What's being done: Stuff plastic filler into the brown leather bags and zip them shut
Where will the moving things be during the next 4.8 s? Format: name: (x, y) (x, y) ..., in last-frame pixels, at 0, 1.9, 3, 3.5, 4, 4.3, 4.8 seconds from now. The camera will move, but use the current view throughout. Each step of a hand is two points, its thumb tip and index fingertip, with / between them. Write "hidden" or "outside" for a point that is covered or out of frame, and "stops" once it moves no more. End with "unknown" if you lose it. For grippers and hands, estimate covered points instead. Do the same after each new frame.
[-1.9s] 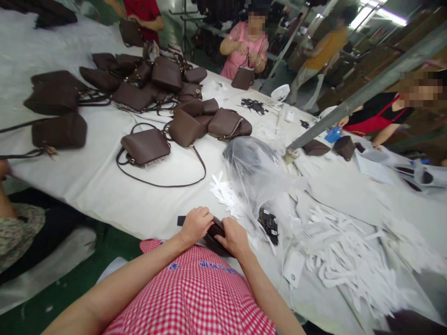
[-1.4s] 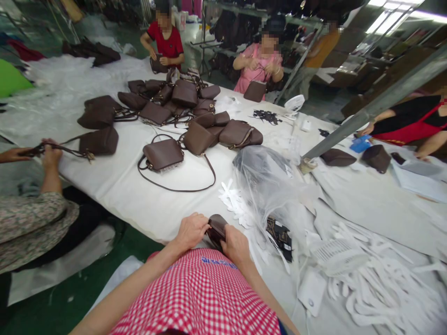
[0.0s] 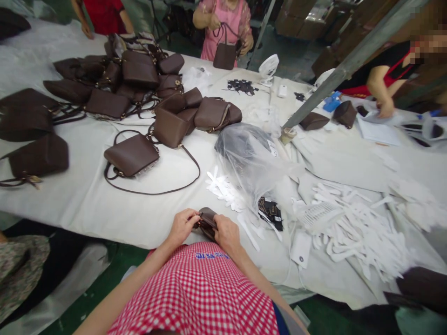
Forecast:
brown leather bag: (207, 224) (399, 166) (399, 166) (399, 166) (399, 166) (399, 166) hidden
brown leather bag: (131, 155) (162, 182) (206, 214) (215, 216) (205, 215) stops
black hang tag: hidden hidden (268, 205) (281, 216) (244, 252) (223, 254) (198, 233)
left hand: (199, 217)/(200, 220) (144, 167)/(156, 169) (199, 209)/(199, 203) (234, 209)/(236, 208) (259, 224)/(262, 225) (220, 235)/(225, 237) (188, 225)/(191, 232)
right hand: (218, 227)/(216, 224) (241, 226)/(241, 211) (269, 211)/(268, 212) (307, 204)/(299, 210) (252, 234)/(251, 244) (223, 244)/(231, 258) (190, 219)/(195, 224)

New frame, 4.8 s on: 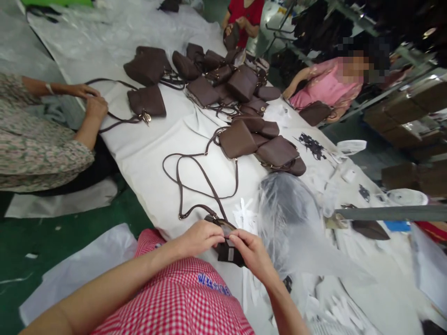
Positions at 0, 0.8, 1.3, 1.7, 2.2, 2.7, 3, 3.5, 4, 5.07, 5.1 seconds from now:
brown leather bag: (223, 233) (230, 243) (230, 243) (226, 243) (223, 240) (224, 241) (223, 240) (223, 239) (226, 246) (219, 239) (219, 239)
black hang tag: (229, 253) (241, 243) (243, 244) (244, 243) hidden hidden hidden hidden hidden hidden hidden
left hand: (223, 238)/(220, 246) (211, 224)/(220, 221) (211, 224)/(219, 221) (215, 220)/(217, 222) (204, 209)/(207, 212) (209, 215)/(210, 211) (209, 214)/(209, 213) (207, 214)/(205, 212) (205, 214)/(202, 211) (203, 208)/(206, 208) (203, 207)/(206, 208)
right hand: (231, 235)/(228, 241) (224, 215)/(220, 218) (223, 215)/(219, 218) (221, 217)/(218, 216) (212, 215)/(210, 217) (213, 212)/(212, 216) (213, 212)/(211, 216) (214, 210)/(215, 215) (227, 237)/(219, 224) (202, 211)/(201, 209) (202, 211)/(200, 209)

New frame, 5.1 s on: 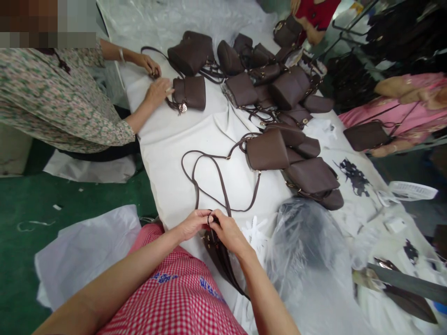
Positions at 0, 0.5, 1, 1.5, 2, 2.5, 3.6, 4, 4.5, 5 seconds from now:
brown leather bag: (223, 258) (227, 270) (218, 266) (241, 288) (239, 291) (240, 276) (239, 259) (234, 254) (234, 261) (247, 268)
black hang tag: hidden (206, 230) (183, 226) hidden hidden hidden hidden (224, 226) (209, 246) (230, 244)
left hand: (215, 220)/(217, 219) (205, 218)/(212, 220) unknown
right hand: (213, 222)/(211, 219) (213, 248)/(218, 223) (229, 250)/(223, 246) (264, 268)/(262, 256) (345, 317)/(329, 298) outside/(296, 323) (274, 275)/(263, 263) (279, 286)/(269, 282) (277, 262)/(279, 259) (275, 263)/(270, 255)

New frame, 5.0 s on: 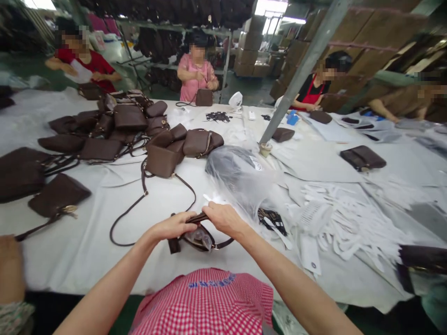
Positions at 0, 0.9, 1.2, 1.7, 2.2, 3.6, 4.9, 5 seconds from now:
brown leather bag: (198, 239) (197, 249) (205, 244) (205, 246) (208, 244) (200, 253) (201, 257) (201, 258)
black hang tag: (174, 246) (171, 273) (175, 269) (172, 271) (176, 269) hidden hidden (155, 278)
white paper strip: hidden (249, 235) (248, 240) (235, 239) (276, 230) (217, 223) (222, 259) (222, 261)
left hand: (196, 230)/(199, 226) (196, 224)/(188, 229) (204, 223)/(196, 228) (203, 222)/(195, 228) (204, 223)/(194, 230) (200, 229)/(194, 232) (207, 245)/(208, 245) (206, 243)/(207, 243)
right hand: (206, 215)/(205, 214) (257, 246)/(257, 240) (255, 248)/(254, 246) (244, 241)/(241, 243) (284, 242)/(280, 241) (235, 219)/(232, 208) (205, 242)/(206, 242) (206, 244)/(205, 241)

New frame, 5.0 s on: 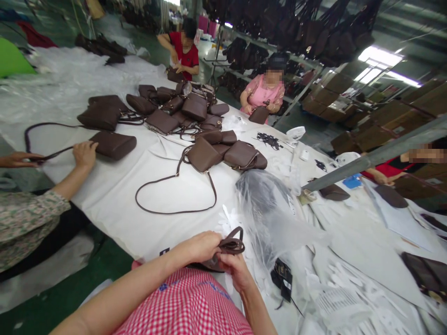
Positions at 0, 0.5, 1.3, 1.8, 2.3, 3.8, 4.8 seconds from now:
brown leather bag: (208, 262) (202, 252) (214, 257) (218, 259) (218, 259) (218, 258) (218, 253)
black hang tag: (164, 252) (166, 254) (166, 253) (167, 252) hidden hidden (184, 256)
white paper strip: (228, 281) (224, 264) (225, 243) (231, 240) (231, 240) (234, 233) (239, 230)
left hand: (219, 253)/(220, 253) (231, 243)/(231, 240) (222, 228)/(224, 235) (224, 236)/(231, 234) (222, 241)/(225, 242) (228, 246)/(229, 243) (225, 262)/(223, 265)
right hand: (219, 254)/(217, 250) (231, 232)/(229, 231) (218, 249)/(217, 237) (226, 239)/(233, 234) (226, 240)/(232, 236) (242, 222)/(238, 224) (231, 236)/(233, 238)

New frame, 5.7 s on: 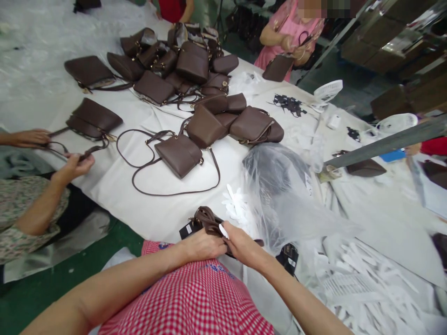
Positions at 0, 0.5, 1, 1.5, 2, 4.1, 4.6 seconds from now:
brown leather bag: (218, 237) (215, 234) (218, 232) (224, 249) (229, 246) (225, 245) (224, 245)
white paper strip: (223, 231) hidden hidden hidden (244, 245) hidden hidden
left hand: (223, 247)/(219, 251) (223, 253)/(217, 255) (219, 247)/(214, 249) (219, 254)/(213, 255) (223, 242)/(226, 241) (216, 263)/(209, 263) (218, 251)/(212, 253)
right hand: (224, 238)/(221, 236) (221, 245)/(216, 245) (216, 232)/(213, 232) (227, 234)/(226, 234) (238, 252)/(236, 250) unknown

